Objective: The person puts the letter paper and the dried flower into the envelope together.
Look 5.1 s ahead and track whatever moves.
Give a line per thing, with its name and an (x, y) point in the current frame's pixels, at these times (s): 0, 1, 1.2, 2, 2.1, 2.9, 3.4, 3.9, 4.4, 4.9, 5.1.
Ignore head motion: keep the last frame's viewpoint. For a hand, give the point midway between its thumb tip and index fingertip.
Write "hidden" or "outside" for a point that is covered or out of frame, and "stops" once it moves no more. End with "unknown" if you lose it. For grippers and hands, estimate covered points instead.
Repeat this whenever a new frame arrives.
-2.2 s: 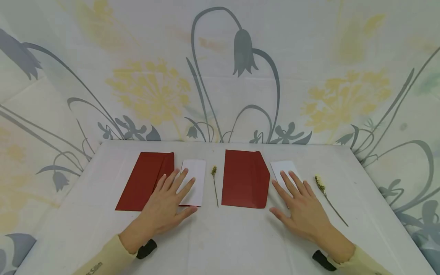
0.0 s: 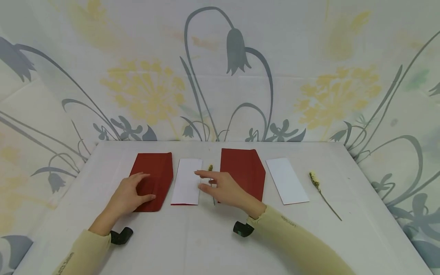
red envelope: (148, 181) (148, 181) (148, 181) (153, 181) (153, 181) (153, 180) (155, 177) stops
left hand: (154, 185) (156, 185) (156, 186) (155, 185) (155, 185) (155, 184) (155, 190) (158, 197) stops
right hand: (200, 179) (164, 179) (163, 182) (165, 192) (164, 193) (164, 194) (163, 195) (164, 194) (165, 191) (179, 173) (188, 167)

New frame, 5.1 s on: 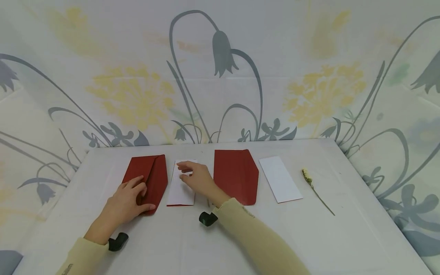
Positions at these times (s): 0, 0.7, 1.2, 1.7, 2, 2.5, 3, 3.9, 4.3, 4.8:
folded white letter paper: (180, 185) (180, 185) (181, 184) (181, 184) (181, 185) (180, 186) (180, 187) (182, 189) (185, 186) (183, 173)
right hand: (181, 170) (190, 177) (187, 181) (188, 180) (189, 179) (189, 177) (189, 176) (190, 179) (194, 176) (195, 166)

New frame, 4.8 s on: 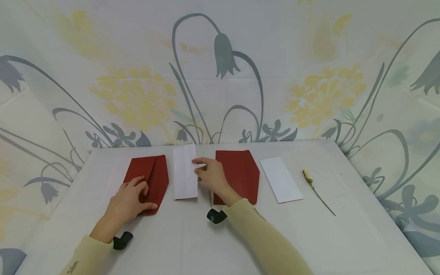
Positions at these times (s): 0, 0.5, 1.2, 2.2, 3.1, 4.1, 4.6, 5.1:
folded white letter paper: (185, 173) (174, 170) (165, 179) (161, 179) (159, 180) (159, 182) stops
right hand: (196, 166) (187, 166) (176, 174) (172, 171) (168, 173) (168, 175) (162, 177) (161, 175)

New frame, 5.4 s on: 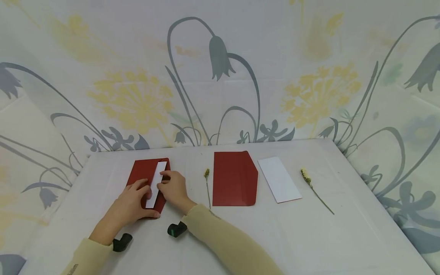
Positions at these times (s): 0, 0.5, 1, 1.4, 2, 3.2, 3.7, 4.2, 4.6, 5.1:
folded white letter paper: (155, 185) (154, 185) (153, 185) (153, 179) (155, 174) stops
right hand: (162, 179) (160, 179) (159, 178) (158, 179) (156, 178) (158, 177) (163, 173) (183, 171) (205, 172) (208, 182)

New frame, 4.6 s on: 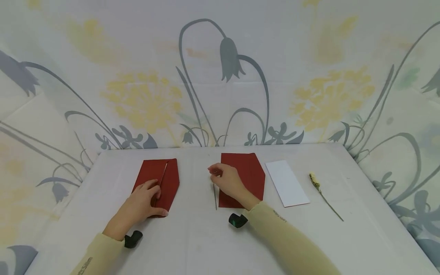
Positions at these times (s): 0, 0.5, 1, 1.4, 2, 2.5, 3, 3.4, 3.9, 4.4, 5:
small dried flower: (214, 189) (213, 189) (208, 190) (211, 188) (208, 188) (207, 184) (206, 180) (205, 179) (204, 181) (202, 189) (190, 185)
right hand: (212, 173) (214, 183) (209, 185) (211, 184) (210, 186) (209, 184) (209, 181) (209, 180) (206, 180) (201, 182) (191, 178)

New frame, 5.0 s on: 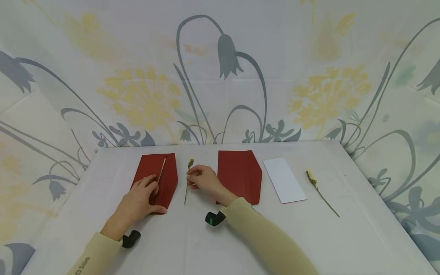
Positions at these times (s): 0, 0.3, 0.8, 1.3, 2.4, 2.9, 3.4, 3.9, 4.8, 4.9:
small dried flower: (188, 181) (181, 178) (173, 176) (165, 174) (159, 174) (160, 176) hidden hidden hidden hidden
right hand: (189, 176) (184, 172) (176, 171) (167, 175) (160, 178) (162, 179) (166, 180) (166, 180) (172, 176) (174, 175)

